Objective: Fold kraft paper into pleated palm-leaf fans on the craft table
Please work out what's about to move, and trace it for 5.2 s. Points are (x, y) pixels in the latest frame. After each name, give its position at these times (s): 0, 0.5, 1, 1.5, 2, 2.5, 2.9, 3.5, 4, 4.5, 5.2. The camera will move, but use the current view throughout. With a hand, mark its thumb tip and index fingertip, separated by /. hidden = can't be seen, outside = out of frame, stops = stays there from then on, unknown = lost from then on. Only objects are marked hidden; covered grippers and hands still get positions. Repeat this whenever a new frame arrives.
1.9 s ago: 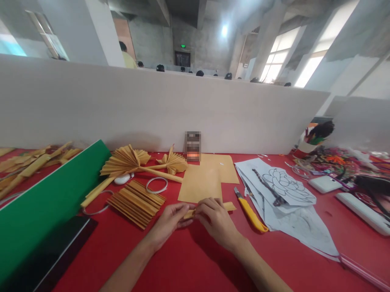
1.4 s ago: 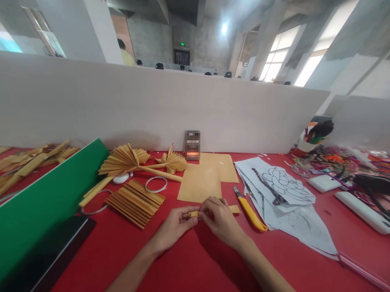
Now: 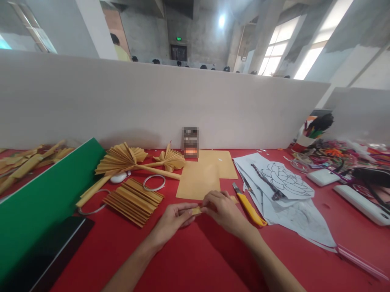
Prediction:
narrow accordion-folded kraft paper strip: (204, 208) (204, 211) (205, 212) (204, 212) (203, 213) (199, 214) (195, 225) (192, 223) (193, 226) (192, 226) (195, 219)
left hand: (196, 210)/(199, 204) (197, 211)/(201, 209) (199, 213)/(199, 209) (197, 209)/(198, 209) (191, 208)/(193, 213) (192, 211)/(191, 222) (204, 221)/(203, 229) (200, 212)/(200, 223) (202, 215)/(204, 229) (201, 214)/(201, 232) (186, 217)/(178, 233)
right hand: (204, 207)/(206, 210) (207, 207)/(209, 211) (205, 209)/(208, 213) (204, 210)/(207, 212) (204, 209)/(206, 214) (206, 208)/(209, 211) (204, 207)/(207, 206) (208, 195)/(204, 202) (208, 195)/(210, 207) (207, 196)/(206, 204) (215, 204)/(218, 215)

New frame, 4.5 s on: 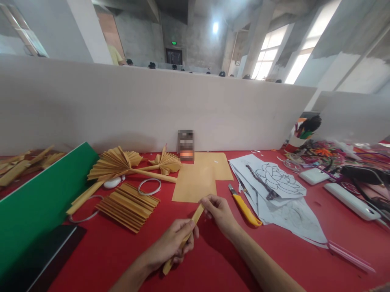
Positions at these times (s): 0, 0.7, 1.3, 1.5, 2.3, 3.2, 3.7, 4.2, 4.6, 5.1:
narrow accordion-folded kraft paper strip: (188, 230) (191, 223) (190, 228) (190, 227) (186, 228) (190, 207) (187, 223) (188, 210) (188, 208) (185, 216)
left hand: (197, 217)/(197, 235) (182, 221)/(175, 238) (162, 241)/(180, 227) (162, 252)/(182, 234) (163, 260)/(170, 233) (180, 207)/(180, 203) (188, 212)/(188, 208) (180, 206)/(182, 200) (183, 206)/(185, 200) (184, 208)/(187, 201)
right hand: (202, 199)/(202, 207) (211, 206)/(214, 217) (205, 221)/(201, 223) (205, 227)/(200, 224) (210, 243)/(203, 222) (204, 205)/(201, 210) (189, 218)/(186, 224) (193, 220)/(189, 211) (192, 216)/(190, 216) (189, 222)/(190, 216)

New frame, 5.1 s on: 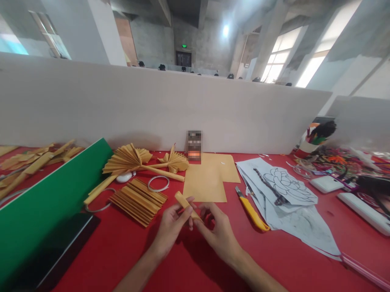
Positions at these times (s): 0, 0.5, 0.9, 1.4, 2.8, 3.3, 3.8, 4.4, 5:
narrow accordion-folded kraft paper strip: (193, 213) (194, 213) (199, 225) (203, 240) (203, 250) (203, 250) (200, 249) (200, 249) (193, 229)
left hand: (193, 206)/(194, 199) (194, 207)/(193, 200) (189, 202)/(194, 201) (192, 205)/(199, 206) (199, 213)/(197, 225) (199, 213)/(197, 224) (198, 211)/(192, 225) (188, 202)/(190, 213) (190, 206)/(194, 207)
right hand: (197, 220)/(198, 214) (200, 217)/(198, 222) (198, 216)/(202, 225) (194, 220)/(197, 229) (196, 217)/(200, 227) (195, 216)/(201, 225) (190, 226)/(198, 235) (191, 227)/(184, 242) (197, 217)/(198, 220)

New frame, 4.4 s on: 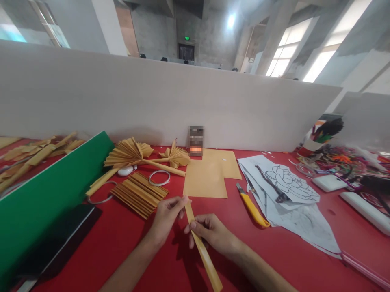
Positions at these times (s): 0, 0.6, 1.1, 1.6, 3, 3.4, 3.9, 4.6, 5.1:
narrow accordion-folded kraft paper strip: (200, 243) (193, 223) (195, 227) (199, 225) (197, 232) (193, 236) (190, 240) (184, 245) (190, 237)
left hand: (189, 197)/(190, 207) (191, 200)/(195, 201) (198, 205)/(200, 211) (198, 211)/(200, 211) (202, 211)/(202, 221) (202, 213)/(196, 224) (200, 210)/(196, 223) (200, 212)/(198, 224) (202, 217)/(199, 223)
right hand: (191, 221)/(184, 235) (197, 212)/(199, 215) (194, 213)/(196, 220) (197, 210)/(200, 218) (200, 205)/(203, 213) (200, 206)/(202, 213) (199, 206)/(202, 214) (198, 207)/(201, 217) (208, 198)/(212, 211)

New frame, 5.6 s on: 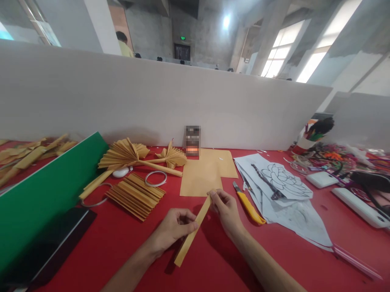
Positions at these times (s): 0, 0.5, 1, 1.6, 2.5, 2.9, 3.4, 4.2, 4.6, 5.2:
narrow accordion-folded kraft paper strip: (195, 227) (202, 217) (207, 208) (202, 202) (203, 221) (196, 219) (198, 223) (206, 233) (201, 228) (199, 199)
left hand: (201, 225)/(197, 226) (200, 224)/(199, 225) (195, 220)/(194, 218) (187, 205)/(189, 205) (187, 199)/(182, 214) (183, 203)/(182, 201) (180, 203)/(184, 205) (182, 236)/(197, 218) (180, 235)/(192, 217) (196, 203)/(198, 197)
right hand: (212, 191)/(210, 198) (218, 186)/(216, 192) (225, 181)/(222, 186) (213, 196)/(211, 187) (199, 216)/(202, 229) (191, 229)/(183, 216) (211, 251)/(200, 237) (231, 275)/(218, 256) (217, 259)/(209, 243) (211, 199)/(205, 198)

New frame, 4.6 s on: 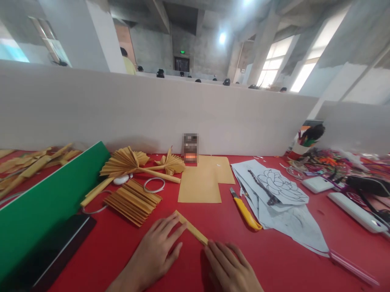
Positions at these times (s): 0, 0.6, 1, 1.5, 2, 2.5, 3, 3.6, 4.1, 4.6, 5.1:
narrow accordion-folded kraft paper strip: (197, 234) (195, 205) (190, 196) (196, 198) (202, 197) (203, 197) (202, 202) stops
wide pleated kraft paper sheet: (133, 203) (133, 203) (133, 203) (133, 203) (134, 204) (141, 203) (159, 225) (172, 220) (175, 217) (175, 216) (175, 212)
left hand: (178, 243)/(190, 224) (193, 210)/(196, 204) (189, 199)/(191, 203) (191, 202)/(193, 199) (120, 215)/(148, 195) (124, 204)/(147, 183) (145, 230)/(164, 213) (167, 239)/(173, 200) (168, 219)/(172, 214) (171, 232)/(177, 203) (171, 225)/(177, 203)
right hand: (214, 267)/(206, 250) (209, 206)/(203, 205) (209, 201)/(210, 191) (199, 199)/(196, 202) (203, 195)/(202, 202) (204, 195)/(201, 199) (209, 209)/(200, 193) (184, 231)/(180, 205) (185, 220)/(183, 214) (180, 230)/(181, 202) (185, 220)/(182, 207)

